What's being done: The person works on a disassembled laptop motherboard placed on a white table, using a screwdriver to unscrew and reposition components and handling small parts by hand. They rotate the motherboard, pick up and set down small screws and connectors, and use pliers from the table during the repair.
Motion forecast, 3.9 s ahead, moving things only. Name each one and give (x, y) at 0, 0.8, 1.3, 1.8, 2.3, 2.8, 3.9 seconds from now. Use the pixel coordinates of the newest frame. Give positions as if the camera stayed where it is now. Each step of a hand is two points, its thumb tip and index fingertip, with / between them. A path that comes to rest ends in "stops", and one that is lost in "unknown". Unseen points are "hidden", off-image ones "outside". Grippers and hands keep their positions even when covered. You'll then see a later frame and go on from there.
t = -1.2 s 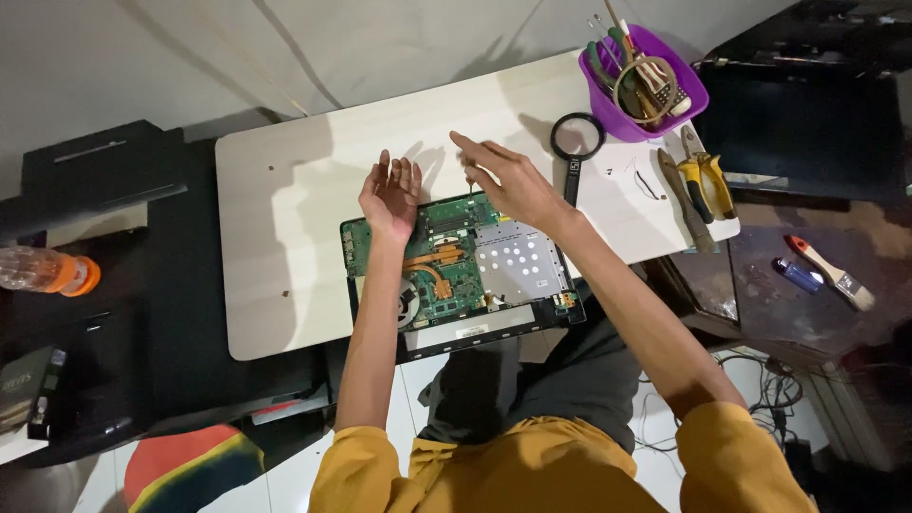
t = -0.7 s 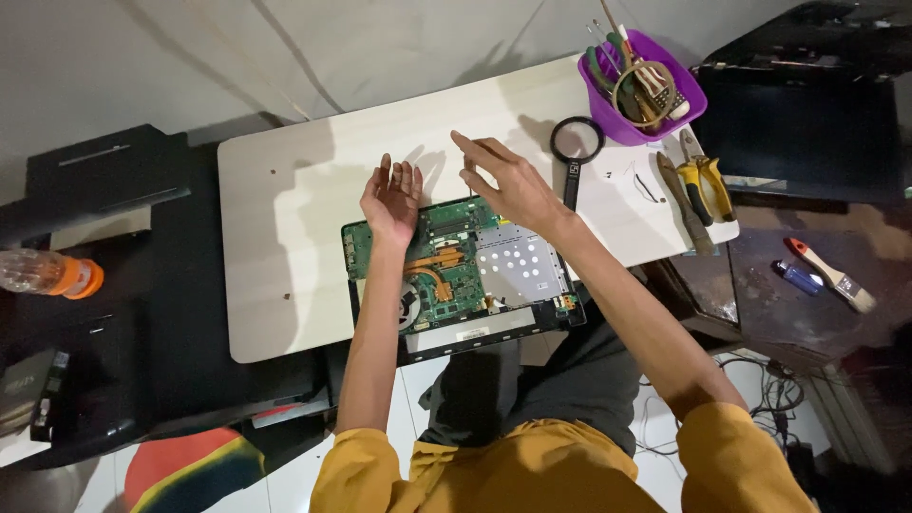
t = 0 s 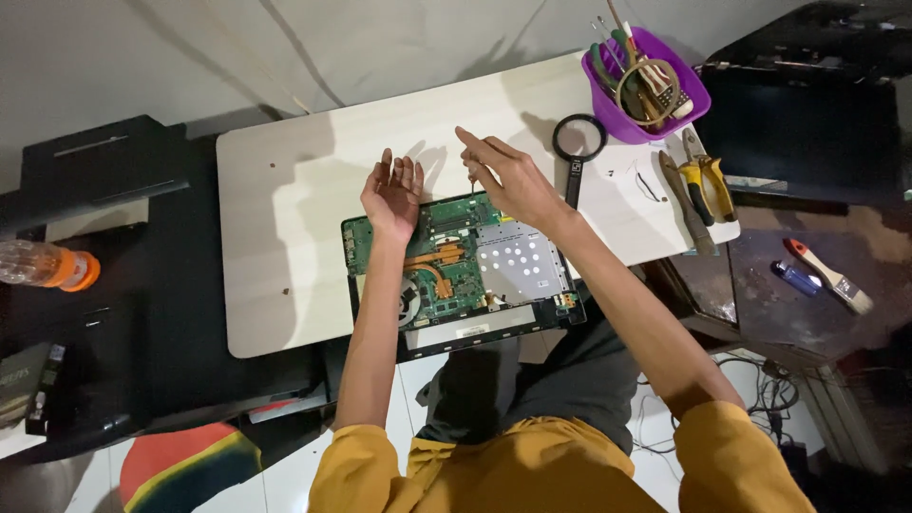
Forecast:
small screwdriver: (472, 170) (471, 171) (470, 171) (470, 170) (468, 167) (470, 167) (603, 328)
left hand: (377, 162)/(388, 150) (378, 162)/(387, 150) (377, 162)/(387, 150) (377, 163)/(387, 151) (375, 162)/(386, 150) (375, 162)/(386, 150) (461, 190)/(467, 188)
right hand: (472, 163)/(451, 136) (467, 168)/(450, 147) (470, 164)/(448, 136) (461, 168)/(448, 149) (461, 170)/(452, 149) (462, 172)/(462, 158) (577, 310)/(599, 340)

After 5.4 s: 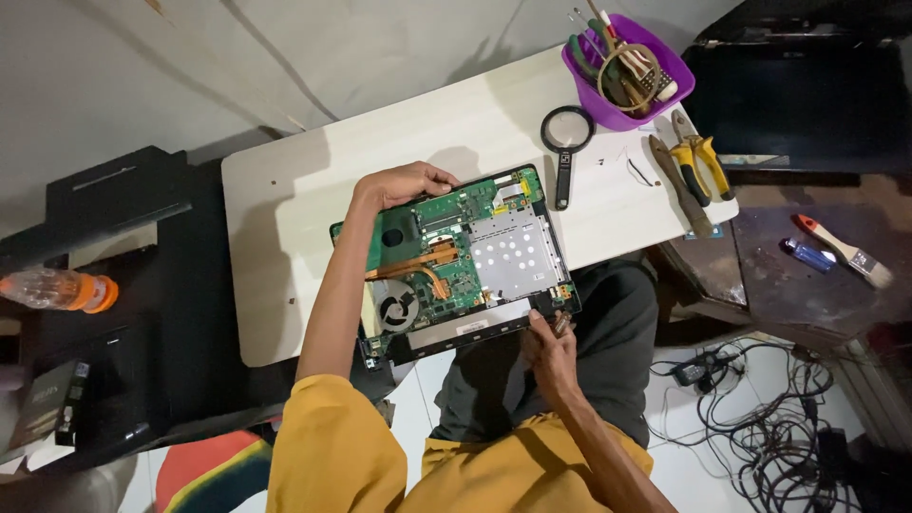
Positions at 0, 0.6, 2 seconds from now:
small screwdriver: (560, 325) (560, 324) (594, 306)
left hand: (451, 187)/(458, 187) (450, 189)/(451, 192) (397, 220)/(402, 203)
right hand: (530, 314)/(540, 331) (528, 314)/(547, 340) (571, 324)/(585, 338)

